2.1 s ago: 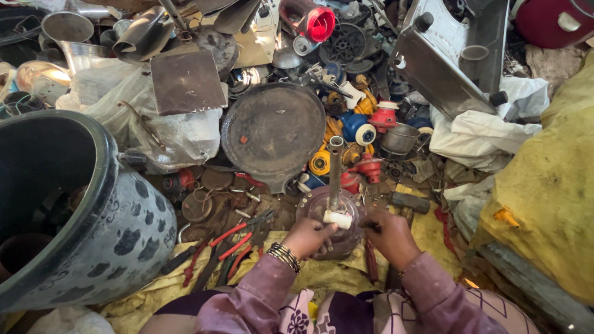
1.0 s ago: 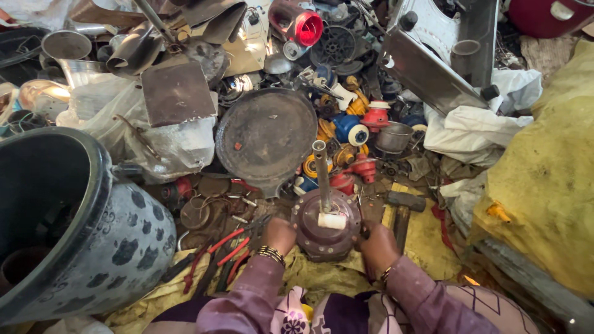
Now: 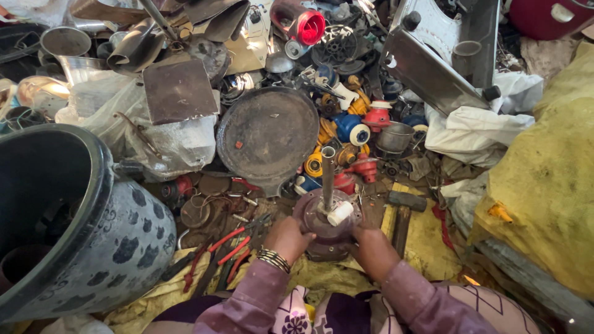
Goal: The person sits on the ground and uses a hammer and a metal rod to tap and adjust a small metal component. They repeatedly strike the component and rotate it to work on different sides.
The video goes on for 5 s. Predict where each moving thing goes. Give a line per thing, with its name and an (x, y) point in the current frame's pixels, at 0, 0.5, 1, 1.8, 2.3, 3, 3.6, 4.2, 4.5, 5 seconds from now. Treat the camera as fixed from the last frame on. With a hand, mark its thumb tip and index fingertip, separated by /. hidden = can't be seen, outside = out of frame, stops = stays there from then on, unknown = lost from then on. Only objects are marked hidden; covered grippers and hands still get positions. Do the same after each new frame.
right hand: (345, 247)/(345, 237) (360, 244)/(345, 237) (354, 243)/(342, 237) (347, 249)/(339, 235) (352, 247)/(344, 234) (346, 242)/(353, 234) (346, 251)/(351, 238) (348, 247)/(350, 233) stops

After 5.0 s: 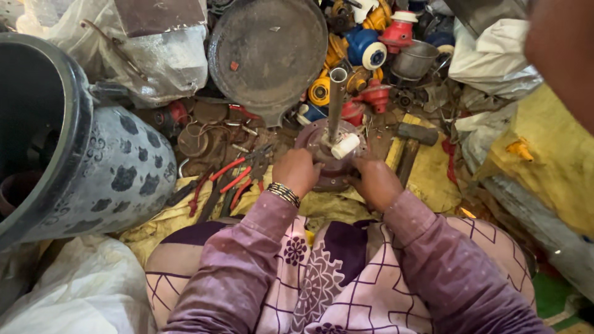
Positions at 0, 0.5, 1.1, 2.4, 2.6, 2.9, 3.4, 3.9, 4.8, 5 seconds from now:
left hand: (322, 166)/(307, 166) (322, 165)/(307, 165) (323, 165)/(307, 164) (324, 155)/(331, 172) (314, 145)/(314, 163) (301, 130)/(306, 144) (304, 129)/(308, 141) (305, 131)/(310, 142) (308, 133)/(312, 144) (309, 134)/(313, 145)
right hand: (346, 179)/(350, 169) (353, 180)/(347, 170) (344, 178)/(348, 167) (344, 166)/(344, 157) (335, 173)/(338, 165) (340, 178)/(332, 173) (328, 179)/(326, 170) (329, 182)/(324, 173) (337, 182)/(336, 171) (331, 182)/(332, 174)

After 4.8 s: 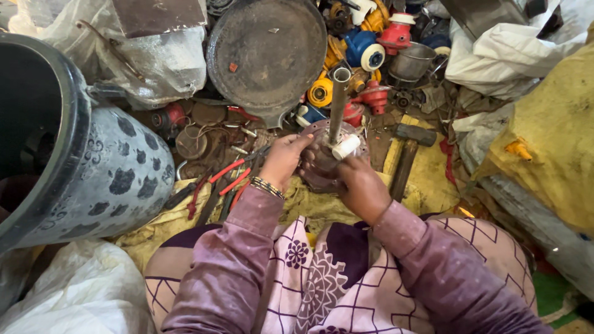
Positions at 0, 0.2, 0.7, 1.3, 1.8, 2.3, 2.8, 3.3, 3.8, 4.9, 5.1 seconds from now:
left hand: (308, 138)/(312, 149) (309, 139)/(313, 150) (311, 140)/(314, 151) (310, 140)/(313, 151) (311, 140)/(313, 152) (321, 213)/(320, 211) (325, 230)/(319, 225) (353, 222)/(335, 222) (357, 236)/(360, 234) (336, 199)/(332, 192) (275, 173)/(276, 174)
right hand: (337, 186)/(336, 176) (331, 187)/(332, 178) (337, 189)/(331, 180) (334, 185)/(337, 176) (328, 185)/(330, 177) (331, 284)/(333, 282) (329, 284)/(327, 276) (322, 282)/(322, 274) (328, 281)/(327, 279) (343, 224)/(349, 221) (344, 218)/(348, 212)

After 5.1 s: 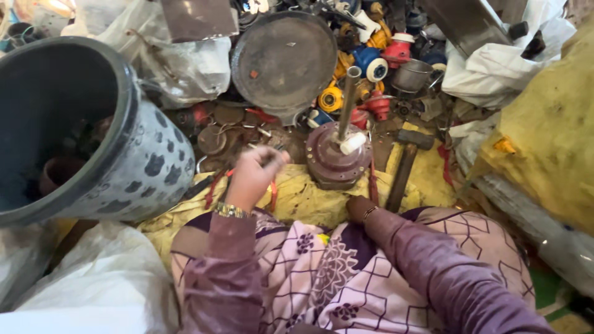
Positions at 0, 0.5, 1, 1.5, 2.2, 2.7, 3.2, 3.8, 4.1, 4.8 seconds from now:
handful of small screws: hidden hidden hidden (282, 181) (290, 172) (320, 187) hidden hidden hidden hidden
left hand: (289, 157)/(290, 159) (298, 152)/(298, 159) (316, 174)/(335, 210) (276, 157)/(286, 168) (286, 152)/(295, 160) (317, 163)/(326, 178) (304, 146)/(303, 147) (314, 166)/(304, 178) (307, 156)/(300, 170) (304, 167)/(310, 178)
right hand: (347, 215)/(350, 210) (344, 210)/(342, 204) (350, 196)/(350, 175) (350, 204)/(341, 195) (345, 200)/(345, 196) (362, 169)/(374, 151) (342, 185)/(368, 159) (368, 164)/(379, 150) (356, 181)/(364, 172) (350, 176)/(360, 173)

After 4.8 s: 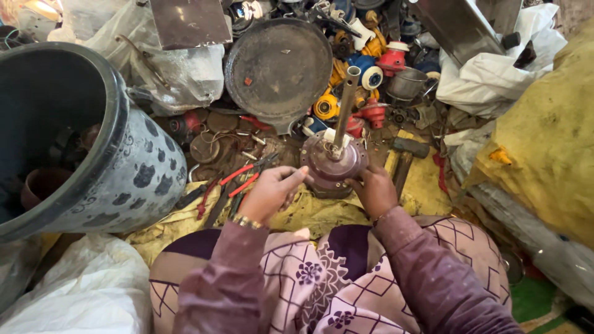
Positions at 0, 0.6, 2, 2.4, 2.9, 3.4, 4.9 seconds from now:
left hand: (301, 173)/(307, 185) (331, 174)/(332, 184) (322, 169)/(324, 178) (322, 166)/(325, 175) (340, 211)/(327, 208) (312, 241)/(305, 242) (347, 283)/(343, 282)
right hand: (347, 182)/(357, 179) (352, 179)/(353, 174) (348, 177)/(352, 169) (348, 177)/(348, 171) (350, 180)/(351, 170) (352, 180)/(355, 169) (372, 165)/(377, 162)

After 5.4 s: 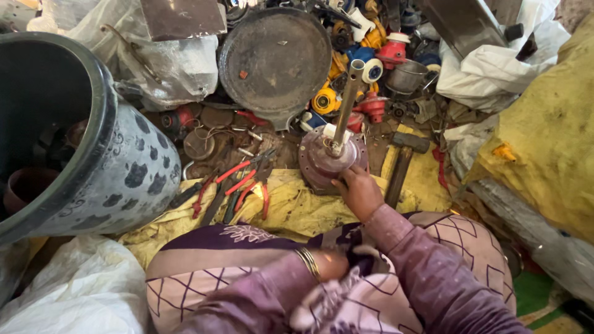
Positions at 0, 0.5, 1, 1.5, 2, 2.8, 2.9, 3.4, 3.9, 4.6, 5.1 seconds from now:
handful of small screws: hidden hidden hidden hidden hidden hidden hidden (308, 196) (315, 198) (317, 201) (319, 203)
left hand: (353, 265)/(361, 261) (347, 273)/(342, 273) (349, 269)/(346, 270) (349, 267)/(347, 267) (348, 261)/(345, 260) (336, 201)/(333, 199) (321, 181)/(324, 182) (311, 176)/(319, 178) (320, 180)/(325, 183) (321, 185)/(327, 187) (313, 177)/(329, 187)
right hand: (334, 180)/(341, 175) (333, 181)/(344, 174) (336, 181)/(341, 173) (341, 183)/(338, 177) (339, 185)/(338, 176) (331, 185)/(337, 175) (330, 180)/(340, 170) (333, 183)/(337, 171) (334, 186)/(334, 177) (335, 185)/(336, 179) (327, 196)/(322, 183)

